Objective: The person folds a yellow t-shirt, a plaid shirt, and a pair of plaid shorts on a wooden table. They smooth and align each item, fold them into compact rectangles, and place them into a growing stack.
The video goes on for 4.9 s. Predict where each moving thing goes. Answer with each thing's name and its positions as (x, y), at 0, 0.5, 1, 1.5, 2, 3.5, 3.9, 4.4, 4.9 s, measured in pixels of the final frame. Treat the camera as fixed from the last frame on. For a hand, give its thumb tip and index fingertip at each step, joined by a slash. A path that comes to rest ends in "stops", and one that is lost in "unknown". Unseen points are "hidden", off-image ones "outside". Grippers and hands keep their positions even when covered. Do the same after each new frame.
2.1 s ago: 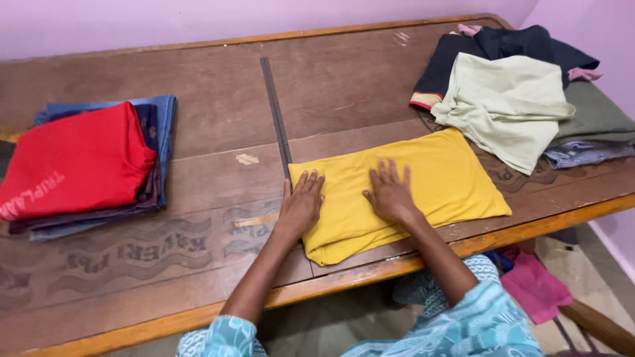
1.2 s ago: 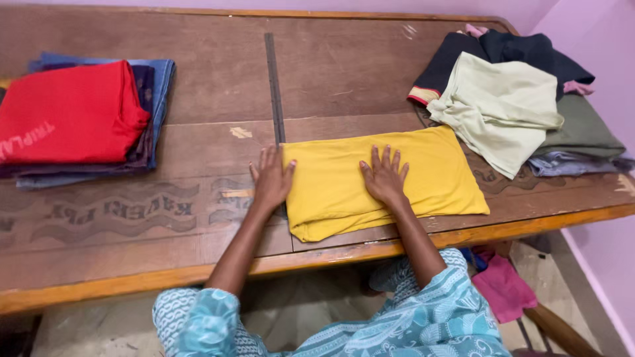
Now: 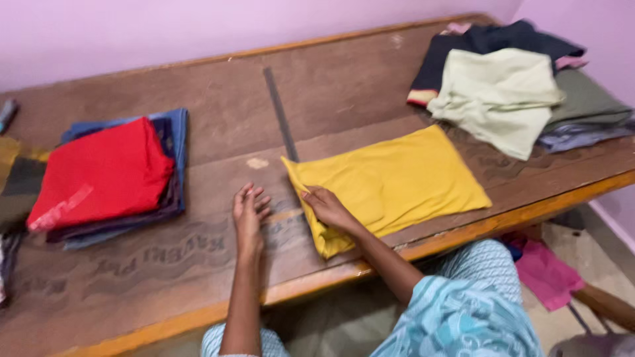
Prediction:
yellow t-shirt: (389, 188) (411, 172) (410, 169) (386, 177) (343, 188) (330, 193) (332, 192) (331, 194) (330, 185)
left hand: (250, 193)/(250, 186) (244, 190)/(247, 185) (247, 189)/(249, 186) (248, 189)/(252, 186) (299, 208)/(286, 197) (321, 219)/(309, 194) (327, 226)/(303, 194) (327, 227)/(299, 194) (332, 248)/(296, 191)
right hand: (303, 193)/(301, 192) (443, 143)/(433, 145) (446, 153)/(449, 149) (408, 155)/(417, 150) (344, 157)/(344, 144) (352, 181)/(358, 156) (308, 193)/(305, 168) (315, 154)/(323, 137) (324, 212)/(322, 188)

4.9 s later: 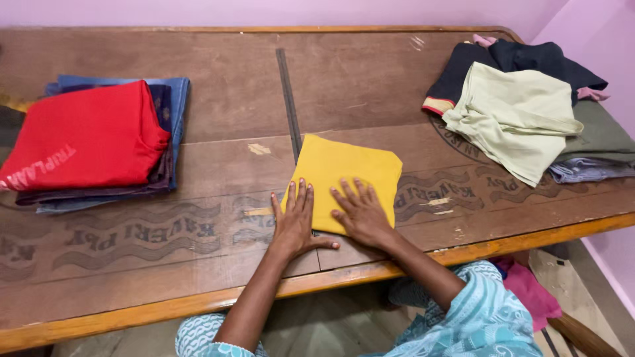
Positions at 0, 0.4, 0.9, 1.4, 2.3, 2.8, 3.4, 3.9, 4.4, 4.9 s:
yellow t-shirt: (343, 185) (341, 191) (345, 187) (343, 187) (360, 198) (365, 193) (362, 192) (357, 193) (363, 193) (330, 236)
left hand: (338, 252)/(307, 187) (328, 213)/(307, 184) (330, 216)/(309, 186) (329, 216)/(308, 185) (340, 238)/(331, 218) (339, 248)/(339, 214) (274, 185)/(268, 152) (136, 192)/(158, 163) (259, 190)/(282, 193) (317, 228)/(326, 223)
right hand: (333, 213)/(334, 187) (372, 180)/(387, 157) (344, 179)/(349, 156) (376, 172)/(390, 149) (378, 216)/(379, 190) (380, 213)/(382, 187) (380, 212)/(382, 187) (363, 223)/(374, 193) (349, 222)/(350, 205) (363, 237)/(352, 239)

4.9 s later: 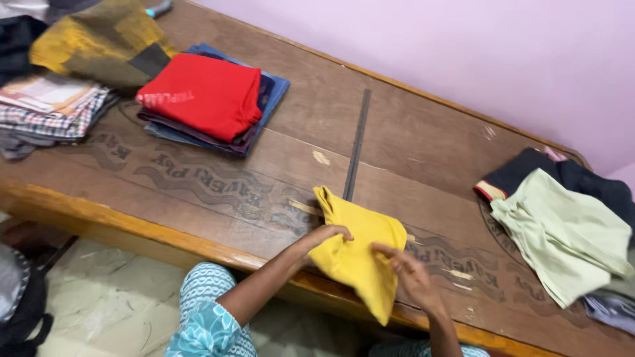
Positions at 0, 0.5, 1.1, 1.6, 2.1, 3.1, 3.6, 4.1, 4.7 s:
yellow t-shirt: (359, 248) (262, 44) (214, 98) stops
yellow and black plaid shirt: (104, 48) (104, 48) (104, 48) (110, 41) (101, 30) (402, 228) (386, 243) (412, 223) (413, 236)
left hand: (351, 236)/(359, 238) (269, 67)/(270, 60) (155, 88)/(160, 101) (85, 51)/(76, 57) outside (391, 266)/(382, 232) (387, 227)/(380, 215) (299, 188)/(298, 177) (300, 182)/(294, 161)
right hand: (391, 260)/(378, 258) (404, 251)/(408, 235) (407, 250)/(409, 234) (407, 246)/(410, 233) (405, 246)/(408, 233) (428, 244)/(427, 229) (403, 254)/(397, 245) (546, 278)/(544, 271) (462, 263)/(479, 252)

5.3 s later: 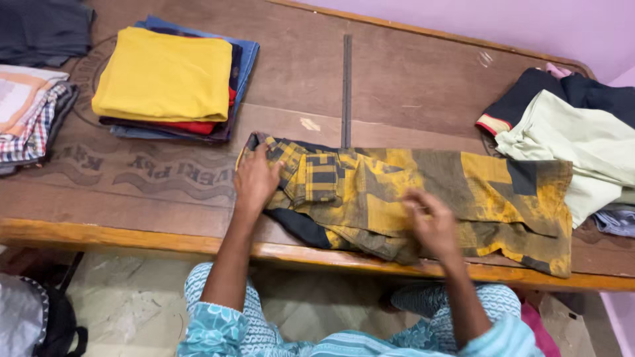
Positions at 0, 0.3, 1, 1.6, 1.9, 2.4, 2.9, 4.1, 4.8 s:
yellow and black plaid shirt: (402, 206) (407, 203) (419, 207) (390, 198) (398, 195) (395, 201) (391, 201) (391, 201) (436, 206)
left hand: (281, 162)/(264, 145) (295, 168)/(285, 151) (312, 159)/(313, 136) (289, 184)/(273, 150) (255, 167)/(238, 148) (241, 183)/(219, 167) (333, 191)/(336, 171) (234, 178)/(205, 170) (350, 180)/(351, 156)
right hand: (409, 204)/(409, 191) (319, 186)/(342, 152) (359, 165)/(359, 144) (542, 203)/(544, 200) (543, 208)/(560, 209) (537, 205)/(569, 199) (508, 198)/(540, 187) (358, 213)/(361, 187) (410, 178)/(386, 166)

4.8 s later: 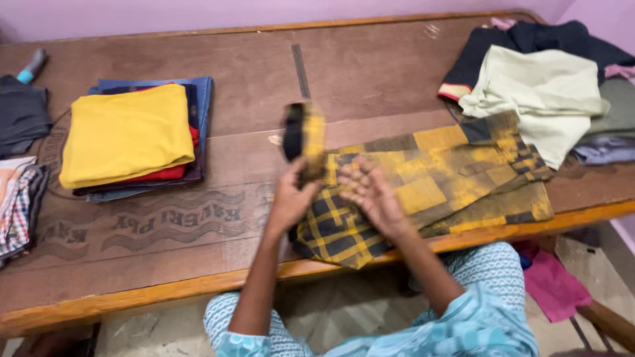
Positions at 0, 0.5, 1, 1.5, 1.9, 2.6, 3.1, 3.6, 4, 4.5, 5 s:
yellow and black plaid shirt: (407, 190) (414, 196) (422, 185) (385, 190) (423, 188) (411, 188) (408, 192) (403, 187) (394, 194) (392, 192) (381, 198)
left hand: (321, 183)/(317, 159) (297, 174)/(293, 166) (327, 193)/(310, 190) (288, 173)/(283, 160) (365, 166)/(373, 144) (374, 213)/(371, 179) (373, 215)/(369, 184) (363, 195)/(360, 182) (323, 188)/(312, 181) (336, 196)/(326, 190) (372, 196)/(358, 172)
right hand: (378, 168)/(354, 161) (405, 184)/(411, 157) (375, 189)/(380, 164) (320, 212)/(324, 186) (429, 168)/(403, 164) (407, 171)/(406, 154) (393, 166)/(391, 147) (362, 157)/(363, 136) (350, 202)/(358, 175) (346, 195)/(352, 169) (374, 204)/(355, 195)

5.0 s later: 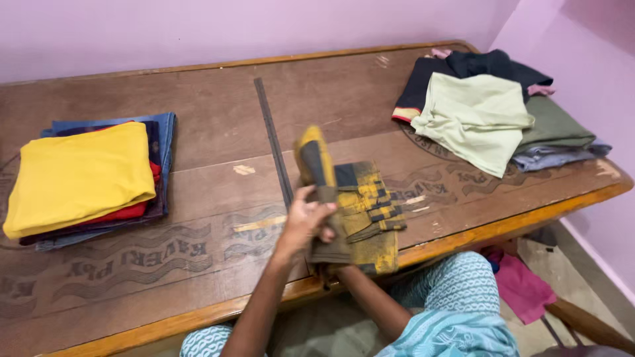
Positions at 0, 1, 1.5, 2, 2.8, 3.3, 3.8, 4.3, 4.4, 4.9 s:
yellow and black plaid shirt: (345, 208) (367, 206) (367, 206) (358, 207) (354, 202) (354, 204) (353, 182) (359, 195) (349, 203) (346, 208)
left hand: (331, 206)/(319, 186) (330, 215)/(318, 191) (356, 236)/(351, 202) (358, 241)/(350, 208) (354, 239)/(344, 206) (357, 246)/(350, 225) (317, 209)/(311, 192) (345, 227)/(329, 229) (334, 213)/(325, 207) (331, 221)/(319, 187)
right hand: (342, 215)/(323, 209) (396, 198)/(399, 193) (392, 190)/(402, 167) (343, 183)/(345, 162) (356, 210)/(360, 182) (368, 200)/(364, 176) (349, 213)/(342, 189) (383, 218)/(360, 213) (376, 225)/(353, 221) (318, 226)/(314, 195)

